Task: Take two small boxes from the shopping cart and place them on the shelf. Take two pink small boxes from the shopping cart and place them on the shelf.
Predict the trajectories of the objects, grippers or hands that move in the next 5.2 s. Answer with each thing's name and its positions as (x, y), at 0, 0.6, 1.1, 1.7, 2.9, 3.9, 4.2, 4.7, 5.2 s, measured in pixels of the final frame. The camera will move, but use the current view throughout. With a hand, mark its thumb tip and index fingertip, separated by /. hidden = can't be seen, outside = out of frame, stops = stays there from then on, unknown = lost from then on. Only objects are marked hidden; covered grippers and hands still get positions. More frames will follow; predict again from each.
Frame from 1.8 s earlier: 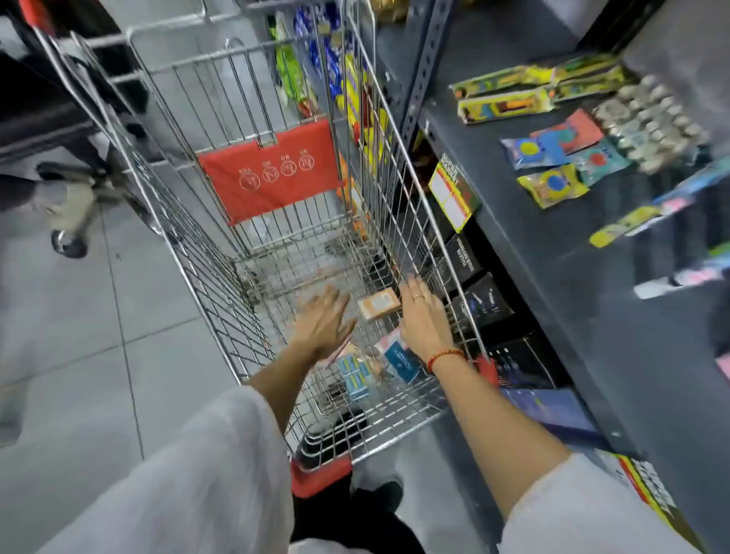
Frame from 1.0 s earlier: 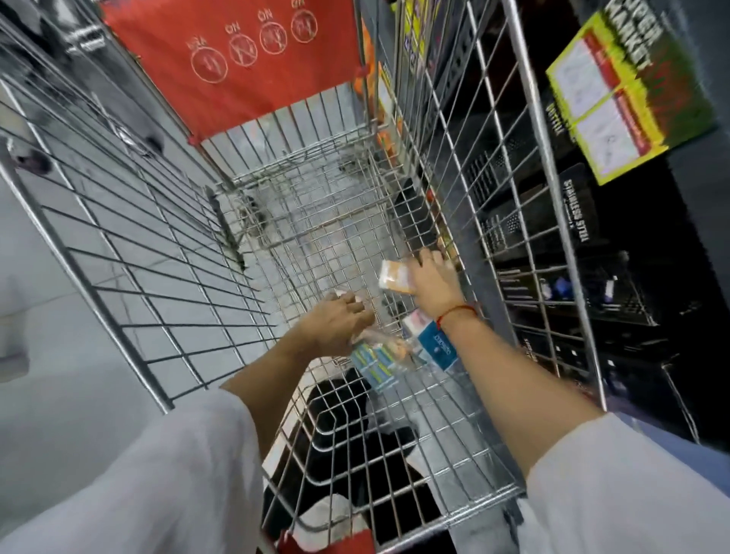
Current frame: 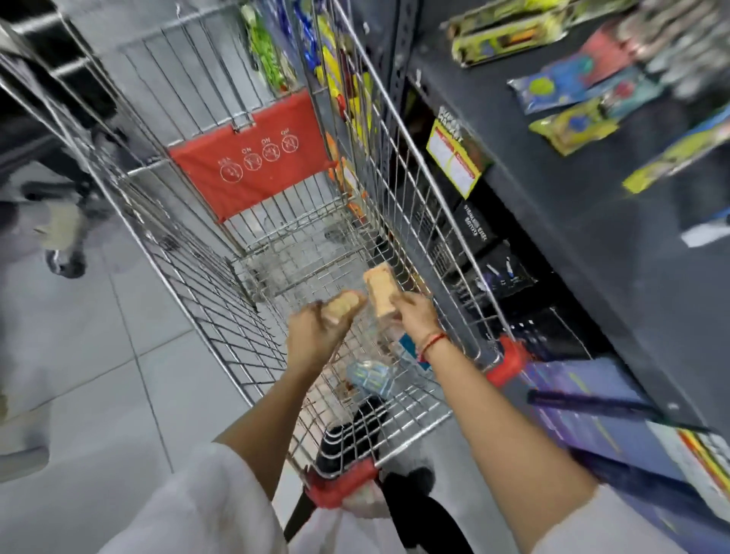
small orange box: (382, 289) (671, 284) outside outside hidden hidden hidden hidden outside
small orange box: (342, 306) (545, 247) outside outside hidden hidden hidden hidden outside
small pink box: (342, 337) (342, 337) (342, 337) (342, 337) (342, 337) (339, 329) (344, 328) (355, 276) (592, 215)
small pink box: (402, 321) (402, 321) (402, 321) (402, 321) (402, 321) (405, 342) (396, 328) (418, 277) outside
left hand: (360, 312)/(334, 307) (540, 255)/(482, 220) outside outside (340, 292)/(334, 276) (352, 339)/(328, 319) (347, 323)/(344, 335) (353, 285)/(355, 292) (612, 222)/(608, 238)
right hand: (391, 301)/(391, 299) (673, 302)/(695, 270) outside outside (408, 298)/(401, 287) (417, 332)/(408, 317) (404, 332)/(403, 320) (426, 303)/(422, 291) outside

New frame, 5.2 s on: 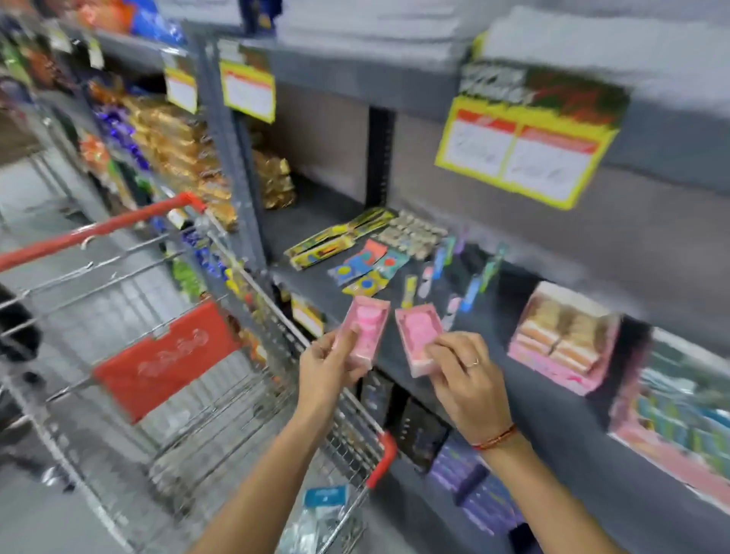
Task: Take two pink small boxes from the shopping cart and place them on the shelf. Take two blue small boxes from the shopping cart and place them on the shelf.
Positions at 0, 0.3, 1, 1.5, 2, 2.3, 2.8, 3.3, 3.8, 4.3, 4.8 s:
small pink box: (365, 328) (510, 314) (561, 304) (554, 306) stops
small pink box: (420, 336) (567, 327) (598, 319) (597, 318) (593, 323) stops
small blue striped box: (306, 533) (306, 533) (306, 533) (306, 533) (306, 533) (306, 533) (306, 533) (314, 536) (287, 520) (259, 444) (324, 365)
small blue striped box: (325, 497) (325, 497) (325, 497) (325, 497) (325, 497) (325, 497) (325, 497) (314, 495) (314, 488) (302, 422) (373, 367)
left hand: (355, 328)/(363, 336) (494, 311)/(489, 301) (545, 318)/(548, 302) (531, 329)/(523, 315) (426, 311)/(432, 288) (289, 369)/(288, 348) (270, 515)/(270, 495) (303, 545)/(300, 506) (283, 524)/(279, 531) (263, 451)/(241, 442) (324, 359)/(303, 351)
right hand: (443, 355)/(430, 347) (595, 349)/(580, 334) (581, 344)/(562, 333) (597, 351)/(587, 297) (470, 315)/(468, 295) (325, 367)/(317, 355) (332, 473)/(329, 467) (328, 505)/(321, 477) (323, 484)/(318, 484) (308, 423)/(309, 417) (378, 369)/(382, 364)

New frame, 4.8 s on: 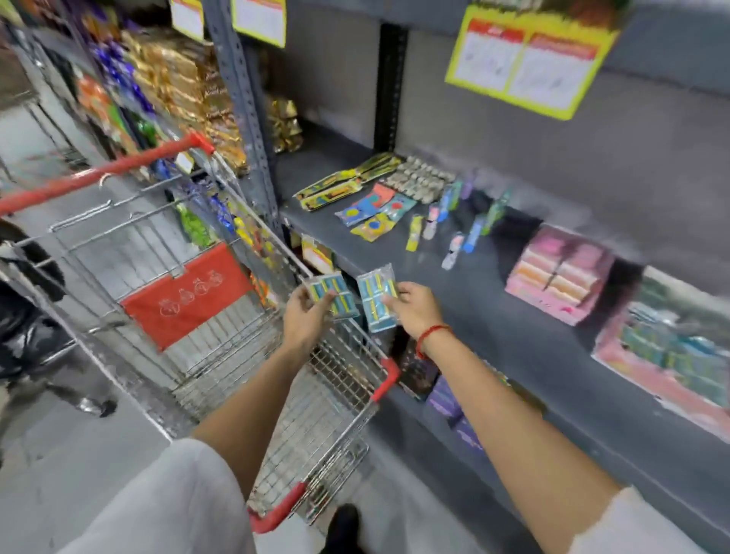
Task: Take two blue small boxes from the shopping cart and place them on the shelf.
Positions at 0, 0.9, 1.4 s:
small blue striped box: (333, 295) (661, 327) (659, 339)
small blue striped box: (378, 297) outside (699, 366)
left hand: (333, 290)/(313, 284) (661, 323)/(648, 312) (651, 337)/(622, 333)
right hand: (382, 300)/(386, 296) outside outside/(728, 379)

